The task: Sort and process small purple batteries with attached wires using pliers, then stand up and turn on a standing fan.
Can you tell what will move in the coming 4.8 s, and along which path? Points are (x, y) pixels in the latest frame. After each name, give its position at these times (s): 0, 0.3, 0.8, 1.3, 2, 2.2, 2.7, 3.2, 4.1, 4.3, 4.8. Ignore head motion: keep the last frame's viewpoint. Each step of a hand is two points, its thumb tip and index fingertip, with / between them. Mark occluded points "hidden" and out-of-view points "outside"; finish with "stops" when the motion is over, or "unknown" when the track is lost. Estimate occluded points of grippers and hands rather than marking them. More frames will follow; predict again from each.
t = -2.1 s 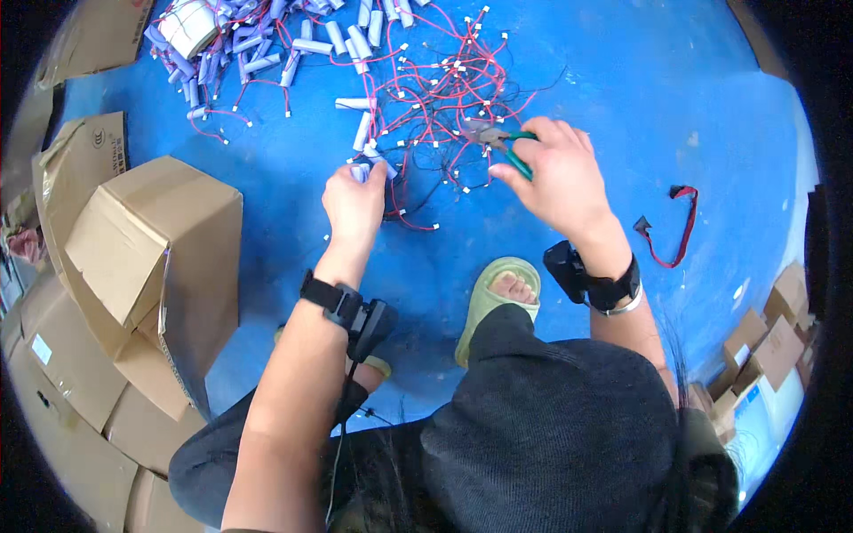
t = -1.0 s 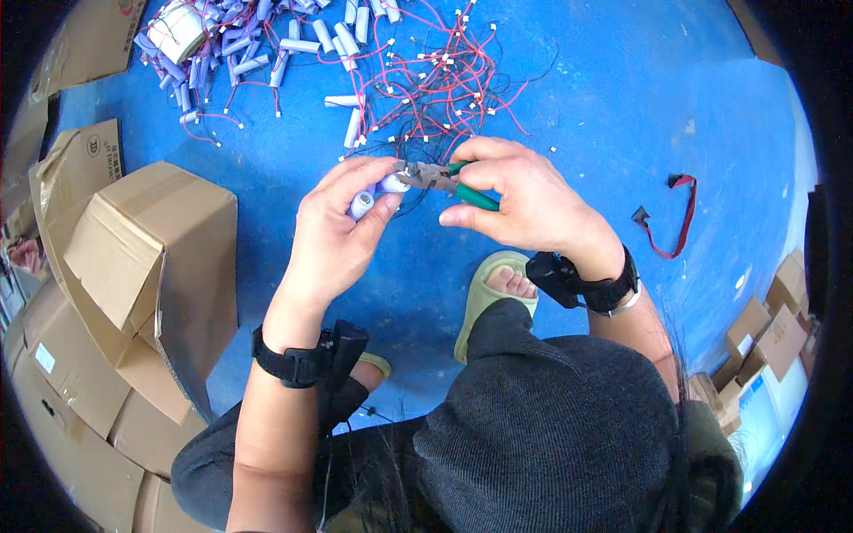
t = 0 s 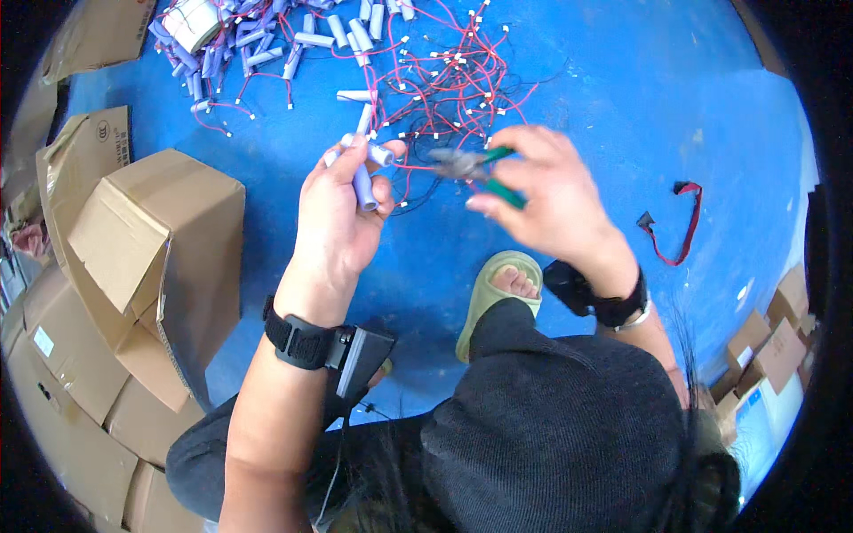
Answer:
green-handled pliers: (475, 169) (478, 174) (471, 181) (465, 183) (475, 112) (498, 131) (483, 106) (508, 111) (433, 151) (430, 159) (478, 110)
bunch of purple batteries: (367, 171) (371, 168) (378, 161) (382, 167) (356, 159) (35, 326) hidden hidden hidden hidden hidden
bunch of purple batteries: (364, 119) (364, 119) (364, 119) (364, 119) (364, 119) (364, 119) (364, 119) (365, 115) (369, 151) (370, 156) (353, 160)
left hand: (356, 138)/(363, 142) (355, 135)/(364, 139) (356, 135)/(376, 125) (360, 146)/(368, 140) (368, 155)/(373, 171) unknown
right hand: (478, 206)/(499, 186) (478, 217)/(501, 194) (456, 217)/(496, 222) (446, 215)/(489, 228) (472, 141)/(496, 131) (502, 161)/(518, 144) (470, 171)/(458, 153) (492, 146)/(500, 150) (446, 198)/(465, 176) (447, 206)/(462, 180) (476, 156)/(498, 143)

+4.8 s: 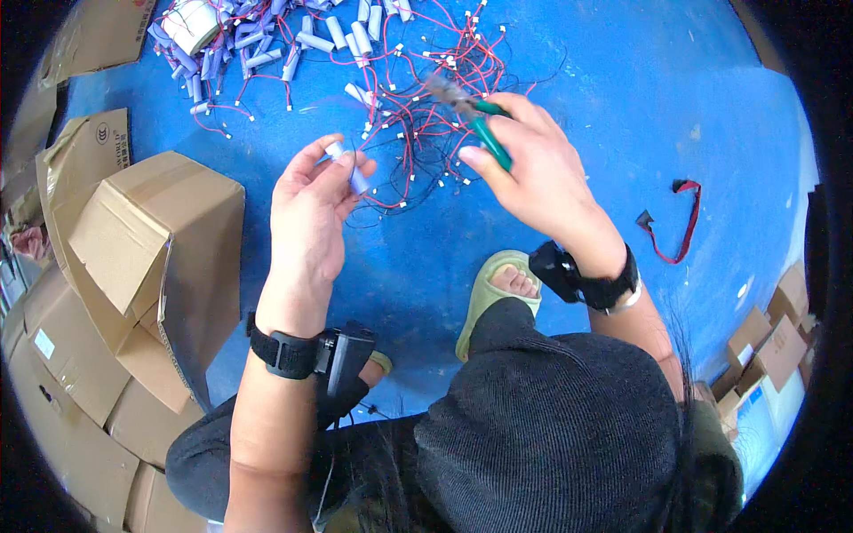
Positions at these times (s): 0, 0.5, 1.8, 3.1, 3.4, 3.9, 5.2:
green-handled pliers: (472, 112) (423, 169) (481, 137) (407, 159) (404, 179) (392, 222) (433, 158)
bunch of purple batteries: (346, 165) (369, 168) (342, 97) (336, 186) (337, 199) (320, 221) (357, 151)
left hand: (345, 147)/(344, 138) (345, 140)/(359, 145) (354, 92)/(336, 100) (353, 186)/(358, 161) (371, 209)/(365, 198) (343, 242)/(337, 215) (329, 118)/(352, 139)
right hand: (470, 158)/(492, 145) (441, 221)/(452, 190) (487, 172)/(504, 160) (431, 193)/(450, 172) (417, 228)/(443, 204) (394, 258)/(416, 256) (439, 209)/(460, 186)

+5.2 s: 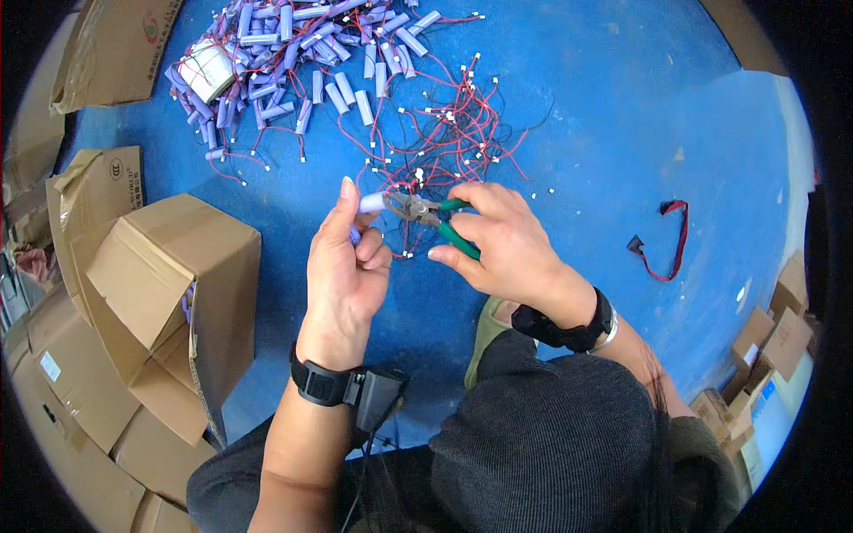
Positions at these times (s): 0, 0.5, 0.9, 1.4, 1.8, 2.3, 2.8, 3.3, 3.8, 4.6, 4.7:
green-handled pliers: (431, 215) (444, 209) (445, 214) (436, 225) (427, 227) (422, 220) (463, 212) (478, 219) (468, 219) (455, 190) (482, 195)
bunch of purple batteries: (364, 213) (385, 215) (377, 222) (384, 224) (384, 233) (374, 228) (342, 211) (334, 117) (334, 116) (366, 213) (391, 193)
left hand: (337, 183)/(359, 201) (367, 187)/(387, 215) (383, 206)/(384, 203) (394, 209)/(400, 191) (386, 218)/(396, 198) (383, 212)/(387, 226) (341, 189)/(347, 177) (345, 118)/(329, 115) (343, 116)/(325, 112) (378, 191)/(380, 179) (410, 188)/(402, 168)
right hand: (438, 260)/(456, 238) (445, 247)/(467, 235) (454, 253)/(474, 241) (437, 263)/(464, 253) (430, 265)/(457, 257) (433, 259)/(454, 246) (487, 239)/(490, 223) (494, 260)/(504, 241) (485, 260)/(496, 240) (454, 243)/(466, 219) (484, 243)/(495, 220)

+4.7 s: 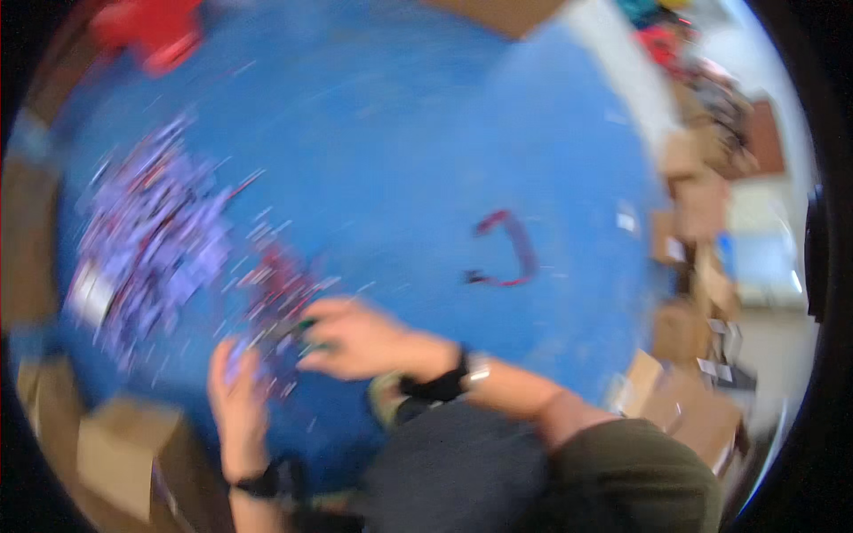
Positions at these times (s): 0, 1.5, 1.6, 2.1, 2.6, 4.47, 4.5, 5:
green-handled pliers: (296, 333) (262, 342) (260, 329) (285, 326) (305, 336) (353, 289) (346, 304) (313, 328)
bunch of purple batteries: (239, 360) (230, 359) (248, 358) (223, 381) (251, 364) (284, 337) (280, 341) (277, 358)
left hand: (247, 352)/(240, 338) (244, 352)/(233, 345) (255, 349)/(252, 350) (202, 353)/(210, 353) (230, 333)/(245, 349) (288, 341)/(276, 339) (287, 341)/(275, 338) (284, 354)/(271, 340)
right hand: (313, 367)/(317, 345) (287, 358)/(296, 347) (291, 342)/(300, 333) (292, 364)/(301, 342) (323, 370)/(333, 345) (361, 317)/(367, 298) (359, 326)/(365, 306) (324, 352)/(333, 334)

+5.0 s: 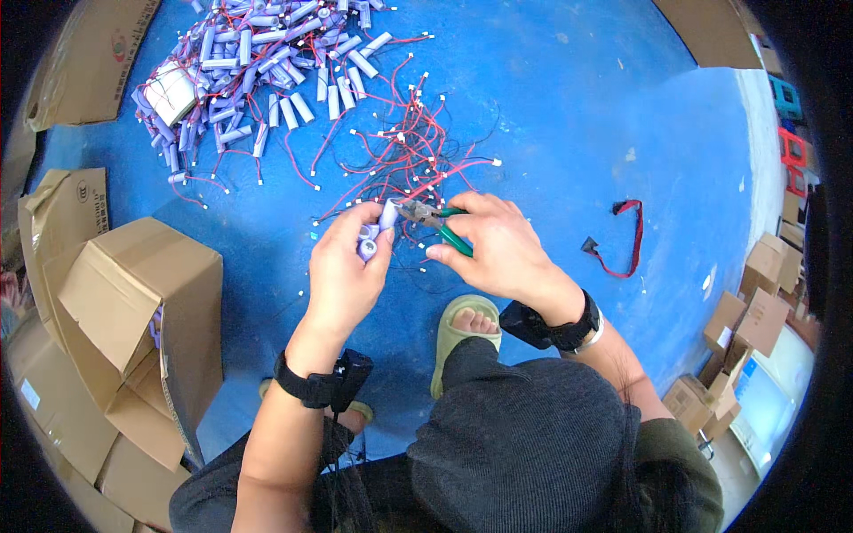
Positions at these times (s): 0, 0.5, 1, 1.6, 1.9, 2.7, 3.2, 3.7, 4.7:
green-handled pliers: (435, 219) (466, 241) (432, 235) (412, 245) (417, 221) (407, 210) (401, 200) (395, 208) (392, 231)
bunch of purple batteries: (376, 233) (381, 272) (349, 226) (346, 231) (346, 216) (368, 222) (360, 223) (354, 224) (347, 226)
left hand: (386, 232)/(379, 211) (395, 278)/(391, 248) (334, 204)/(350, 195) (330, 220)/(344, 196) (335, 197)/(345, 176) (370, 206)/(375, 200) (362, 206)/(366, 189) (357, 206)/(354, 189) (358, 217)/(354, 185)
right hand: (435, 251)/(451, 235) (489, 262)/(473, 293) (429, 276)/(460, 261) (409, 271)/(413, 272) (414, 248)/(426, 269) (405, 237)/(430, 238) (395, 243)/(409, 224) (396, 250)/(404, 226) (396, 262)/(398, 238)

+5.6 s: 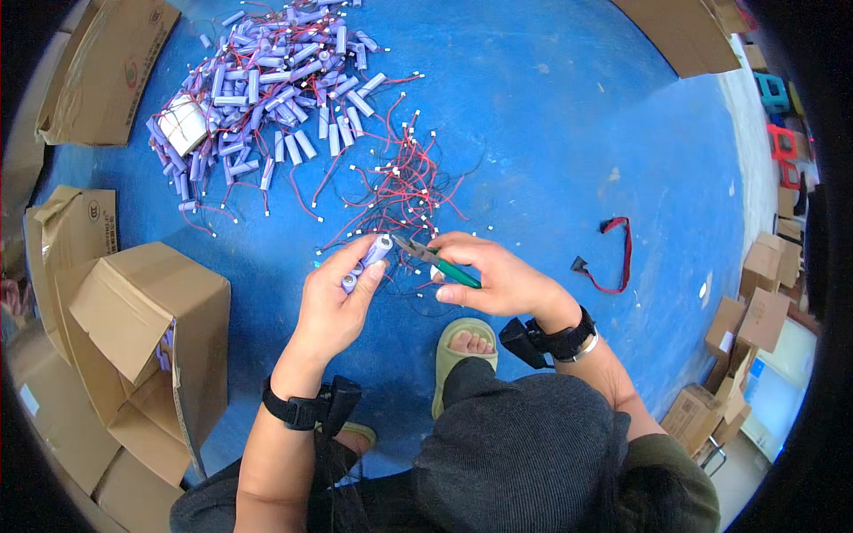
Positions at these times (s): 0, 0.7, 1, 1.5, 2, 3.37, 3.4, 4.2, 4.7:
green-handled pliers: (435, 261) (421, 198) (418, 219) (414, 246) (401, 220) (422, 258) (420, 257) (397, 259) (397, 259)
bunch of purple batteries: (368, 261) (372, 279) (94, 312) hidden hidden hidden hidden hidden hidden
tangle of red and black wires: (404, 193) (404, 193) (404, 193) (393, 261) (414, 271) stops
left hand: (381, 269)/(377, 242) (382, 267)/(386, 274) (68, 309)/(73, 270) (105, 378)/(114, 379) (354, 191)/(345, 176) (338, 154)/(333, 145) (339, 157)/(334, 148) (345, 246)/(326, 223) (419, 342)/(409, 332)
right hand: (440, 301)/(441, 279) (432, 229)/(445, 217) (432, 255)/(438, 234) (435, 255)/(432, 234) (420, 235)/(423, 227) (423, 289)/(430, 270) (423, 289)/(430, 270) (440, 281)/(446, 250) outside

